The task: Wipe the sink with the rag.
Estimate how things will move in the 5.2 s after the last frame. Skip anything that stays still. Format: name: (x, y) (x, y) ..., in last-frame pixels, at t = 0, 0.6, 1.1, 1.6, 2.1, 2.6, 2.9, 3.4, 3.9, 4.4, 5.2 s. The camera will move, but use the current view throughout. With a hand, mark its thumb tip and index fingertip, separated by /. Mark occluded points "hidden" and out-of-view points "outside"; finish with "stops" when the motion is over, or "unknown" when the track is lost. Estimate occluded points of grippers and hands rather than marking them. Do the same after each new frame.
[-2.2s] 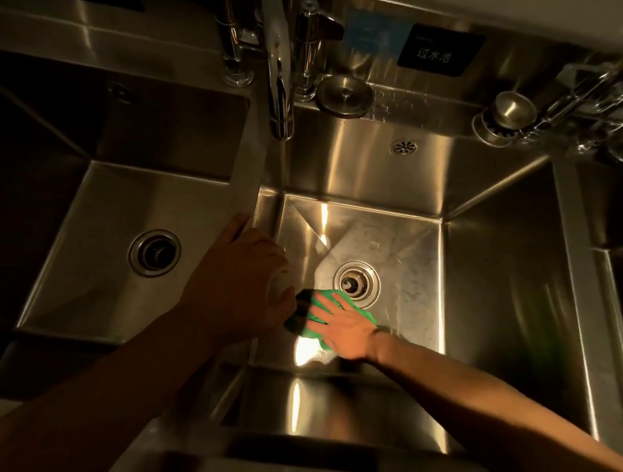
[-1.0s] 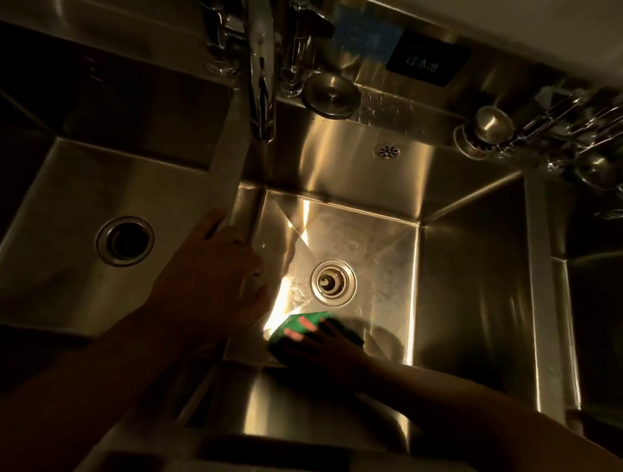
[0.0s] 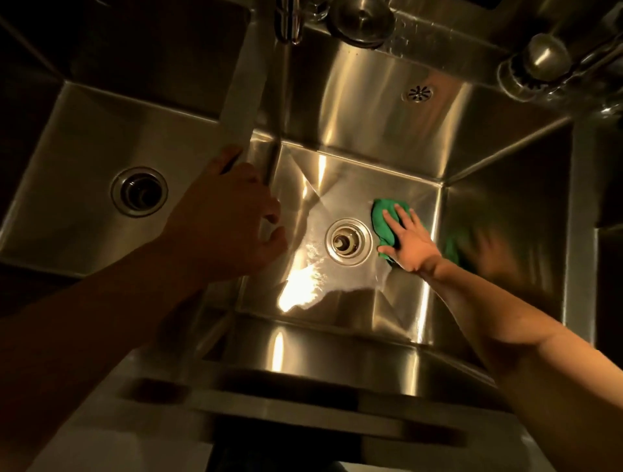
green cleaning rag: (388, 222) (397, 276) (396, 295) (389, 293) (323, 265) (281, 243) (281, 242) (298, 177) (281, 161) (282, 253) (265, 288)
left hand: (285, 227)/(267, 228) (287, 226)/(269, 224) (287, 227)/(268, 223) (286, 224)/(267, 223) (287, 224)/(268, 222) (286, 227)/(264, 230) (284, 227)/(263, 230) (284, 226)/(266, 230) (284, 220)/(265, 227) (286, 212)/(266, 219) (281, 208)/(267, 218)
right hand: (380, 248)/(389, 210) (391, 304)/(396, 267) (397, 320)/(395, 296) (406, 310)/(391, 286) (332, 287)/(328, 248) (260, 282)/(273, 241) (253, 287)/(272, 236) (272, 209)/(300, 173) (273, 192)/(283, 150) (280, 284)/(263, 263) (275, 309)/(268, 305)

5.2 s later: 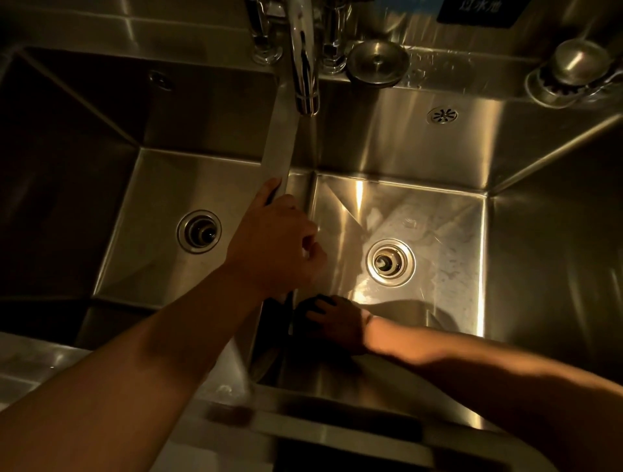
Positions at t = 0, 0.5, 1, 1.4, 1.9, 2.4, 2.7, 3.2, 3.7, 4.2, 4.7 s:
green cleaning rag: (311, 313) (408, 325) (446, 319) (455, 294) (465, 216) (424, 199) (319, 207) (355, 287) (410, 262) (442, 173) (449, 50)
right hand: (322, 334)/(315, 330) (425, 346)/(398, 334) (446, 341)/(437, 315) (461, 304)/(452, 282) (470, 233)/(483, 205) (401, 227)/(437, 189) (315, 229)/(325, 199) (349, 306)/(345, 297) (419, 283)/(415, 247) (439, 195)/(459, 145) (444, 97)/(467, 23)

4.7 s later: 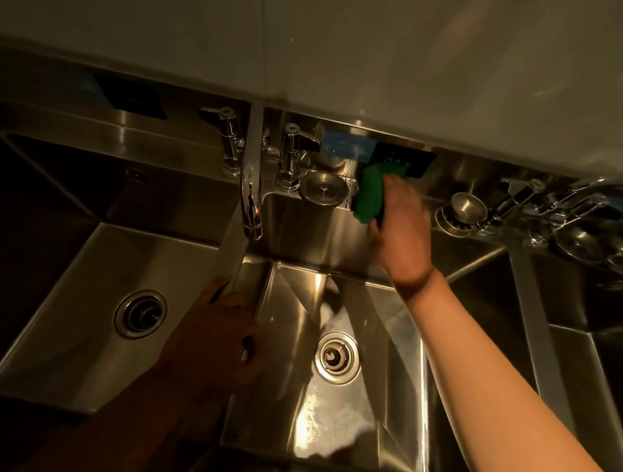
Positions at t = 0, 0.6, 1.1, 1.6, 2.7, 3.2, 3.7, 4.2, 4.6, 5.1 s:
green cleaning rag: (375, 189) (372, 208) (367, 290) (363, 430) outside outside outside outside outside outside
left hand: (259, 347)/(244, 354) (257, 344)/(243, 353) (259, 342)/(242, 354) (254, 349)/(241, 355) outside outside outside outside outside outside
right hand: (373, 221)/(387, 174) (365, 233)/(363, 197) (374, 297)/(367, 269) (375, 460)/(359, 404) outside outside outside outside outside outside

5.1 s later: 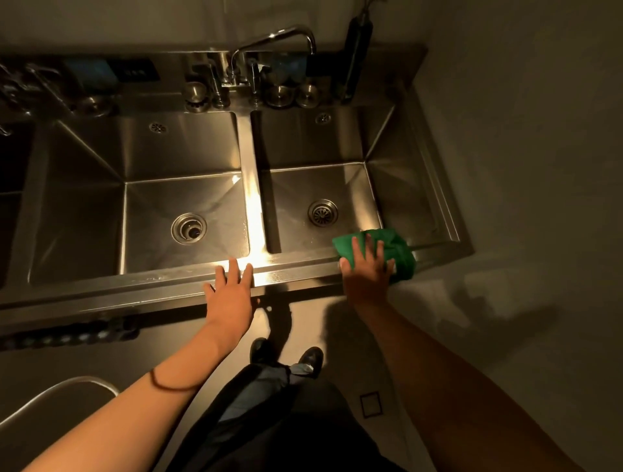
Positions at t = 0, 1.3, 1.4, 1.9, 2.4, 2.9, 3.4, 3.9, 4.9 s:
green cleaning rag: (376, 251) (427, 239) (434, 240) (424, 199) (431, 186) (418, 144) (406, 116) (405, 114) (423, 188)
left hand: (246, 301)/(247, 261) (369, 267)/(358, 248) (375, 264)/(363, 248) (378, 242)/(371, 231) (386, 230)/(375, 217) (416, 235)/(414, 205) (435, 221)/(436, 197) (433, 219)/(435, 198) (359, 222)/(352, 207)
right hand: (346, 260)/(357, 239) (410, 265)/(407, 238) (415, 263)/(413, 237) (432, 213)/(431, 192) (418, 210)/(425, 181) (410, 166)/(409, 141) (397, 136)/(398, 114) (397, 137)/(397, 113) (410, 212)/(414, 192)

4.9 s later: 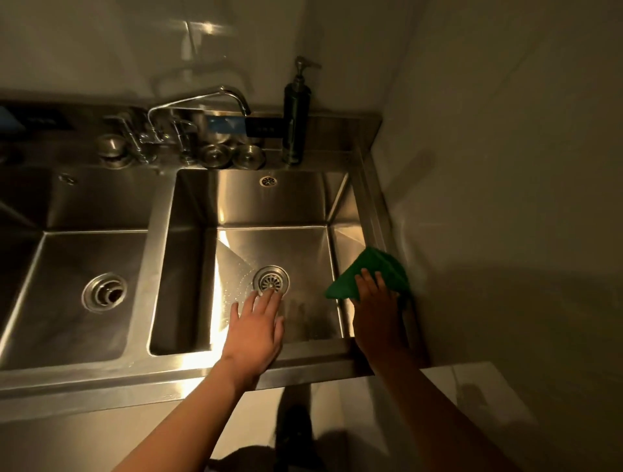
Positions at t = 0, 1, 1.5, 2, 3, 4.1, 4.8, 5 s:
green cleaning rag: (370, 273) (206, 254) (180, 234) (197, 240) (214, 261) (249, 187) (211, 204) (229, 253)
left hand: (281, 316)/(280, 292) (164, 263)/(154, 239) (157, 261)/(151, 238) stops
right hand: (353, 303)/(358, 278) (207, 250)/(208, 248) (176, 234)/(185, 233) (191, 250)/(197, 244) (219, 264)/(218, 252) (243, 191)/(263, 183) (226, 227)/(202, 203) (235, 275)/(212, 265)

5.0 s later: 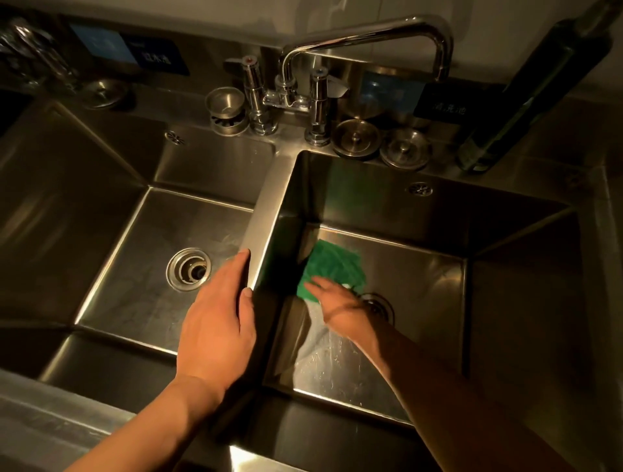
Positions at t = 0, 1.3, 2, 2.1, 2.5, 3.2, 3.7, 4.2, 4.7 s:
green cleaning rag: (331, 270) (338, 363) (423, 298) (419, 292) (333, 281) (320, 351) (335, 255) (312, 354) (329, 297)
right hand: (332, 302)/(307, 279) (343, 408)/(324, 374) (405, 314)/(414, 286) (393, 297)/(409, 275) (310, 310)/(310, 278) (318, 381)/(299, 356) (316, 273)/(315, 243) (302, 385)/(291, 360) (315, 319)/(305, 291)

